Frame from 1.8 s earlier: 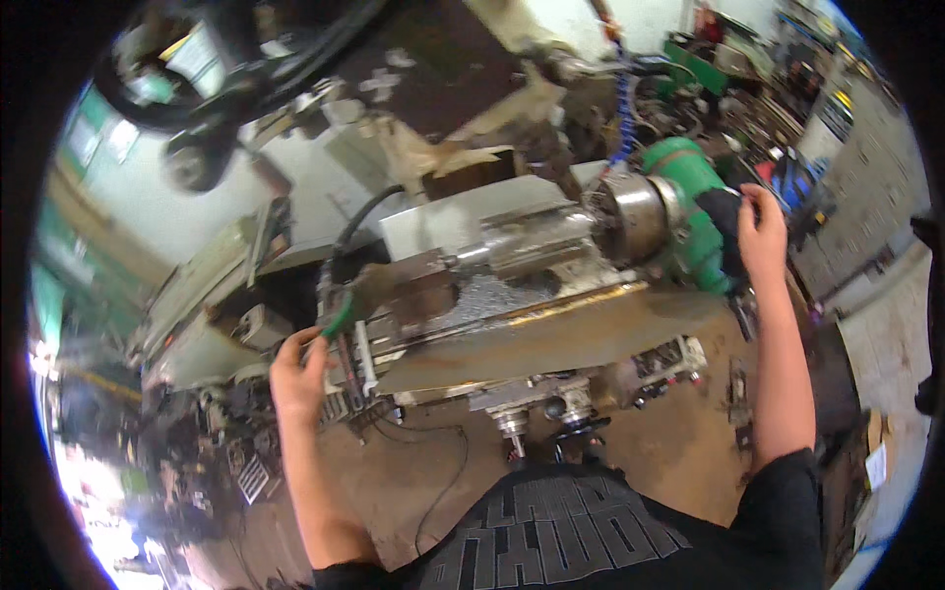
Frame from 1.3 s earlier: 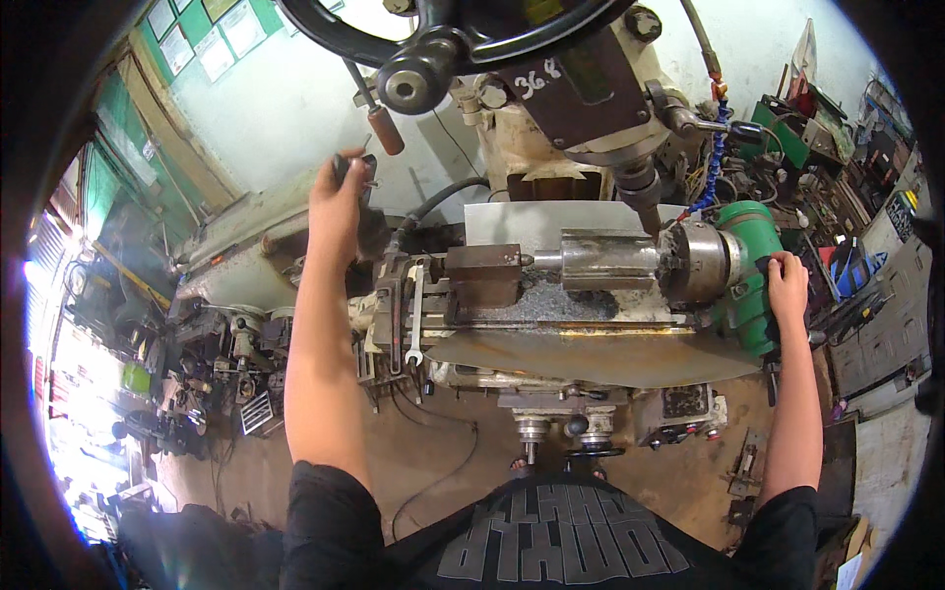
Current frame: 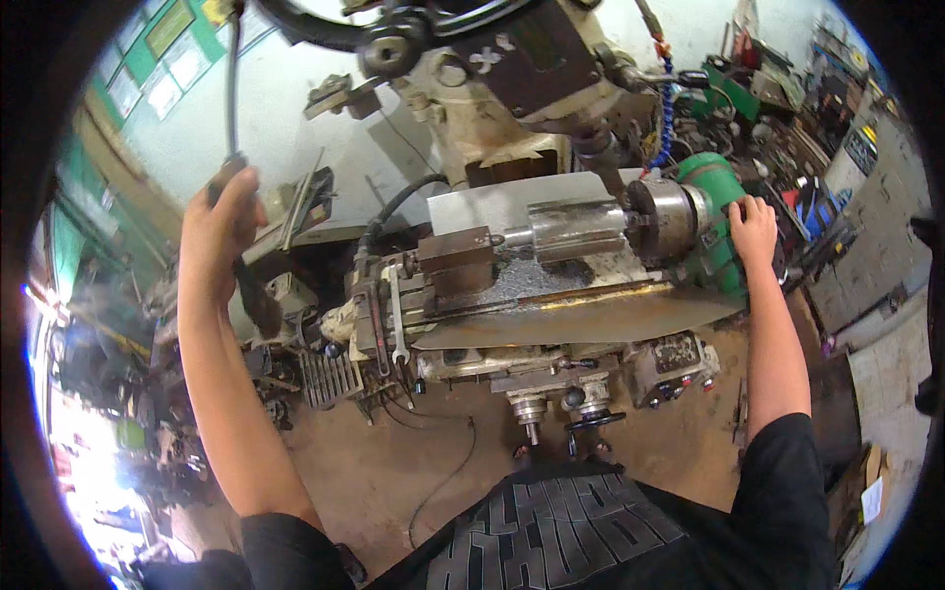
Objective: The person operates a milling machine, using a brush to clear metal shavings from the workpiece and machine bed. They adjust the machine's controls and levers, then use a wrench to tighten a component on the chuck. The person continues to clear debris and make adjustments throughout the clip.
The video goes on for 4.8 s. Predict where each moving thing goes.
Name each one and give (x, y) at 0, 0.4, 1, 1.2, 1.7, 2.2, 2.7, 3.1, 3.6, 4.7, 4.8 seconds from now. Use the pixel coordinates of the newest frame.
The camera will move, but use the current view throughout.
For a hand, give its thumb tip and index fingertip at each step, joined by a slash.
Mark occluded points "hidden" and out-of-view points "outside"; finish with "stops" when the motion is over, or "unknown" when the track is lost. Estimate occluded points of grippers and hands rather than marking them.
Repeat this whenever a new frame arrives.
green-handled brush: (248, 280) (308, 290) (539, 197) (536, 190) (544, 195) (555, 198) (539, 187) (521, 201) (561, 195) (526, 207) (525, 205)
lever with orange-brown handle: (233, 170) (243, 191) stops
left hand: (243, 173)/(248, 190) (233, 268)/(250, 269) (510, 170)/(503, 176) (497, 179)/(502, 192) (517, 193)/(516, 197) (538, 201)/(537, 192) (511, 186)/(509, 188) (490, 196)/(489, 194) (542, 193)/(543, 184) (512, 217)/(506, 210) (508, 211)/(503, 207)

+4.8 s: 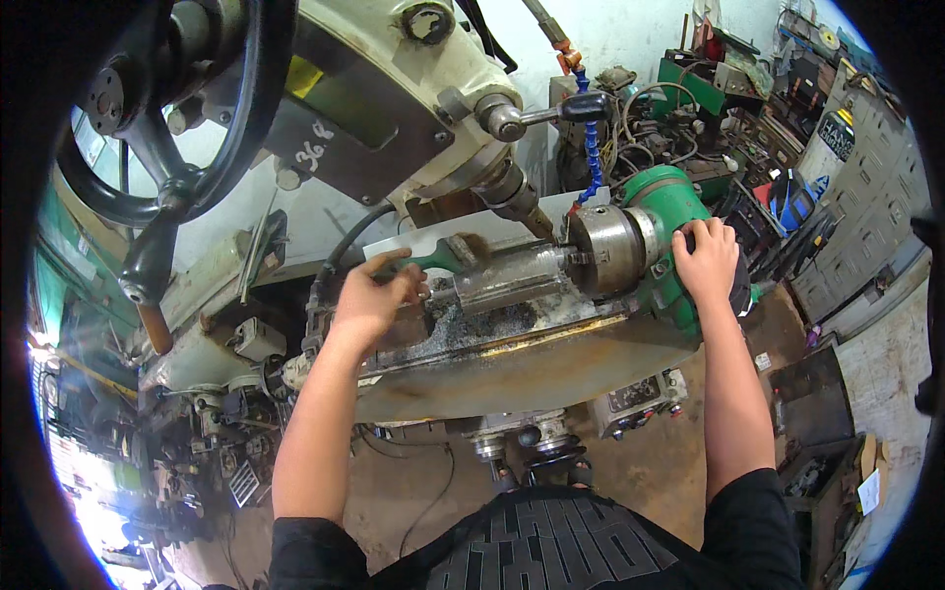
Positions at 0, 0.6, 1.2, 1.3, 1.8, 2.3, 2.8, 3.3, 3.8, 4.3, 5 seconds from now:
green-handled brush: (439, 258) (475, 228) (414, 254) (403, 260) (413, 297) (348, 315) (337, 347) (362, 368) stops
black table feed handwheel: hidden hidden hidden hidden hidden hidden hidden (266, 381) (291, 369) (288, 378) (290, 382)
left hand: (418, 270)/(417, 262) (439, 233)/(445, 223) (379, 271)/(389, 251) (371, 276)/(379, 255) (397, 317)/(399, 292) (338, 349)/(334, 323) (348, 388)/(339, 361) (272, 374)/(263, 360) (289, 380)/(282, 367) (291, 393)/(284, 384) (275, 390)/(274, 382)
right hand: (680, 235)/(692, 233) (682, 232)/(693, 231) (685, 230)/(694, 230) (685, 229)/(694, 231) (687, 227)/(696, 227) (687, 225)/(695, 223) (691, 220)/(699, 217) (731, 384)/(735, 377) (645, 386)/(652, 373) (304, 168)/(278, 162) (331, 140)/(310, 130)

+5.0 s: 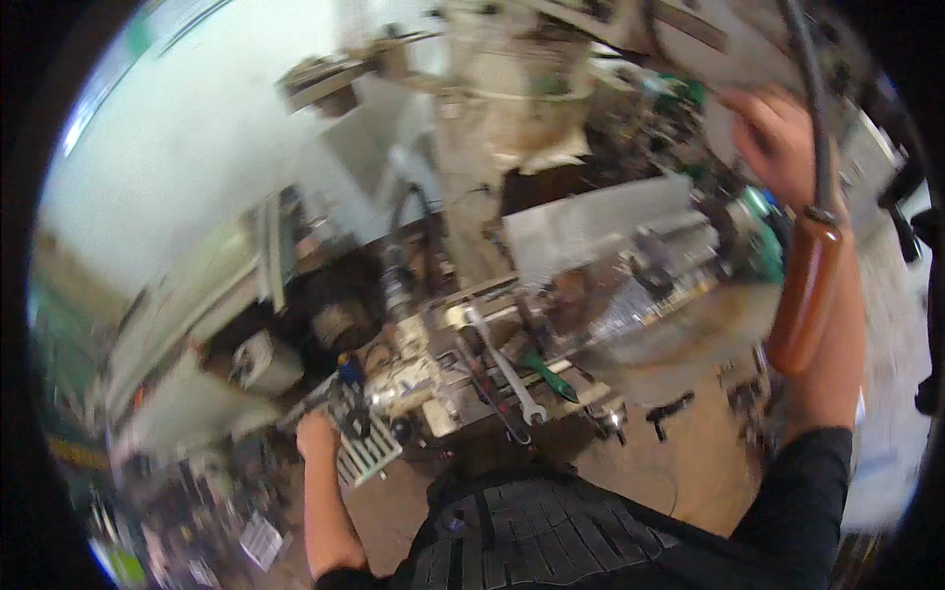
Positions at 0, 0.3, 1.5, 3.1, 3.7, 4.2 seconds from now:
left hand: (325, 427)/(320, 417) (325, 401)/(327, 387) (338, 410)/(331, 406) (360, 442)/(353, 434) (378, 369)/(373, 363) (340, 388)/(334, 384)
right hand: (743, 120)/(727, 96) (743, 117)/(740, 101) (747, 118)/(749, 100) (733, 114)/(739, 101) (703, 106)/(718, 97) (728, 111)/(732, 101)

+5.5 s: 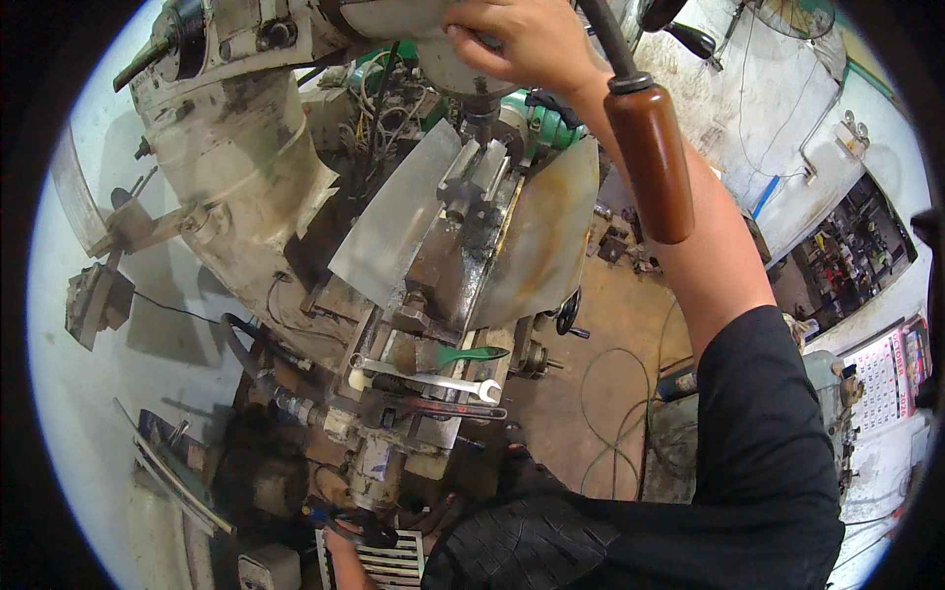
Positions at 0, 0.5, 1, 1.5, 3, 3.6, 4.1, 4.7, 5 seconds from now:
left hand: (353, 520)/(346, 523) (348, 518)/(336, 517) (346, 522)/(340, 526) (351, 526)/(341, 528) (374, 542)/(366, 543) (380, 519)/(373, 516) (363, 522)/(354, 519) (366, 533)/(359, 530) (357, 515)/(347, 510)
right hand: (472, 40)/(481, 31) (463, 43)/(461, 29) (462, 43)/(464, 28) (464, 45)/(467, 30) (459, 54)/(454, 33) (462, 51)/(458, 31) (459, 52)/(454, 33) (462, 53)/(452, 34) (455, 50)/(447, 35)

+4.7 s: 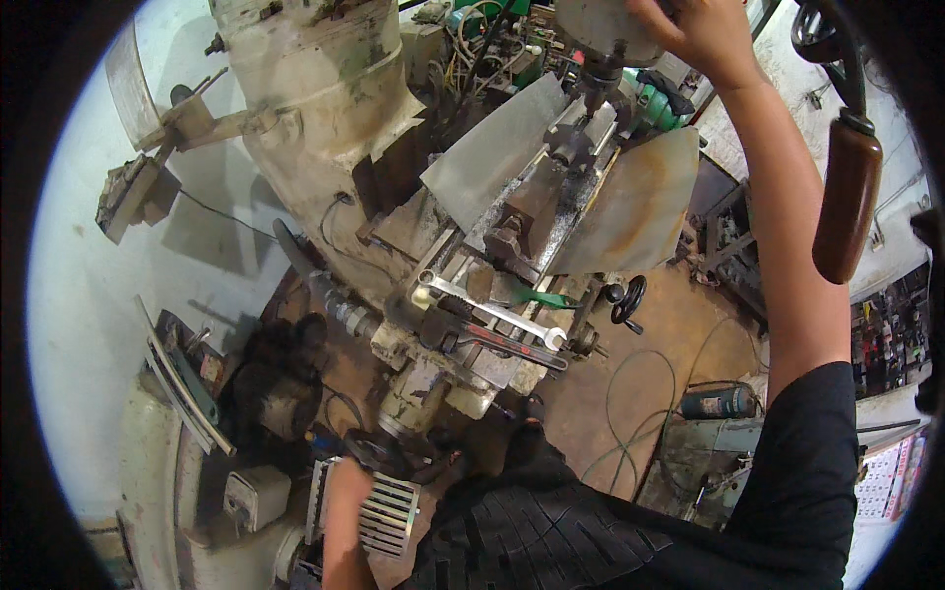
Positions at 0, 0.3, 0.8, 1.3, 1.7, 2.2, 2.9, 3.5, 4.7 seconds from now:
left hand: (372, 471)/(365, 466) (367, 449)/(358, 442) (369, 447)/(360, 444) (361, 448)/(355, 443) (386, 446)/(375, 438) (379, 446)/(368, 439) (407, 469)/(394, 461) (385, 447)/(377, 434) (412, 465)/(394, 464)
right hand: (645, 2)/outside outside outside outside outside outside outside outside (615, 2)/outside

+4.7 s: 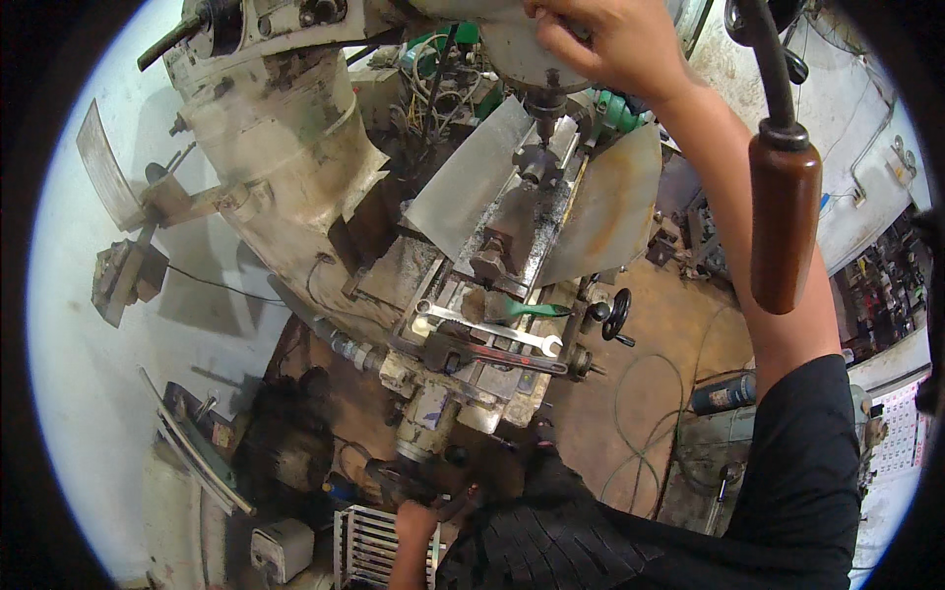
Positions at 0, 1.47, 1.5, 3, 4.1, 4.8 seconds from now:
black table feed handwheel: (402, 481) (401, 480) (401, 477) (399, 472) (395, 473) (385, 471)
left hand: (436, 498)/(417, 500) (425, 496)/(411, 485) (413, 492)/(400, 483) (391, 480)/(383, 478) (388, 484)/(377, 479) (421, 498)/(395, 494)
right hand: (546, 29)/(545, 10) (545, 37)/(536, 14) (545, 35)/(535, 12) (538, 31)/(540, 18) (524, 33)/(516, 11) (675, 219)/(677, 204)

